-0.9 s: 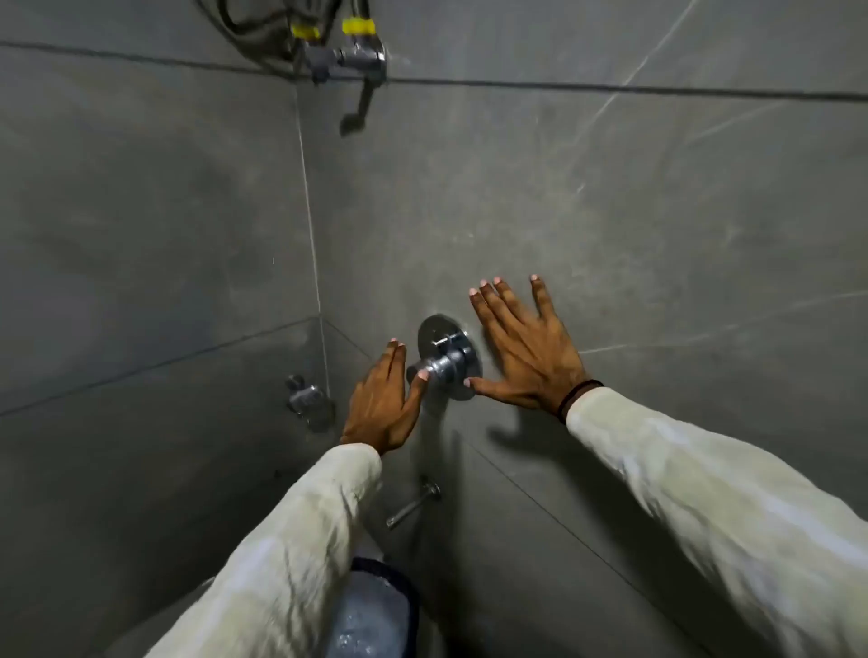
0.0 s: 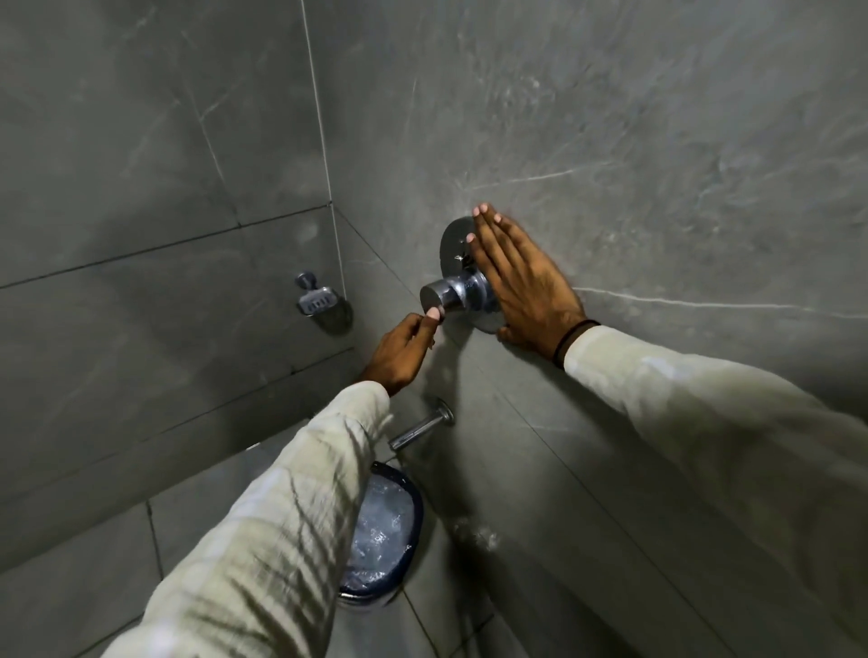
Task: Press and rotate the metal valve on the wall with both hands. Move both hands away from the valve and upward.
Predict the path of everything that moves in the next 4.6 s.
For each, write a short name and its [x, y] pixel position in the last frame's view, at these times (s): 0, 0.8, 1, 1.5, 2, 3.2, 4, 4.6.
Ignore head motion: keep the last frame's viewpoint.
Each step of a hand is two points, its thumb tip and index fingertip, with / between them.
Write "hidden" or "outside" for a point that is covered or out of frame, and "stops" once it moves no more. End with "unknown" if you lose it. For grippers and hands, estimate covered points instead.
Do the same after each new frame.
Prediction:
chrome valve lever handle: [441, 297] [439, 295] [440, 295] [438, 296] [438, 295] [466, 287] [474, 292] outside
left hand: [436, 304]/[436, 341] [438, 297]/[421, 339] [438, 296]/[421, 339] [437, 296]/[423, 338] [435, 296]/[424, 339] [462, 262]/[458, 262] [470, 282]/[461, 234] unknown
right hand: [479, 310]/[472, 221] [479, 314]/[473, 219] [479, 317]/[474, 220] [480, 313]/[473, 220] [480, 315]/[473, 221] [478, 318]/[475, 218] [502, 310]/[494, 220] unknown

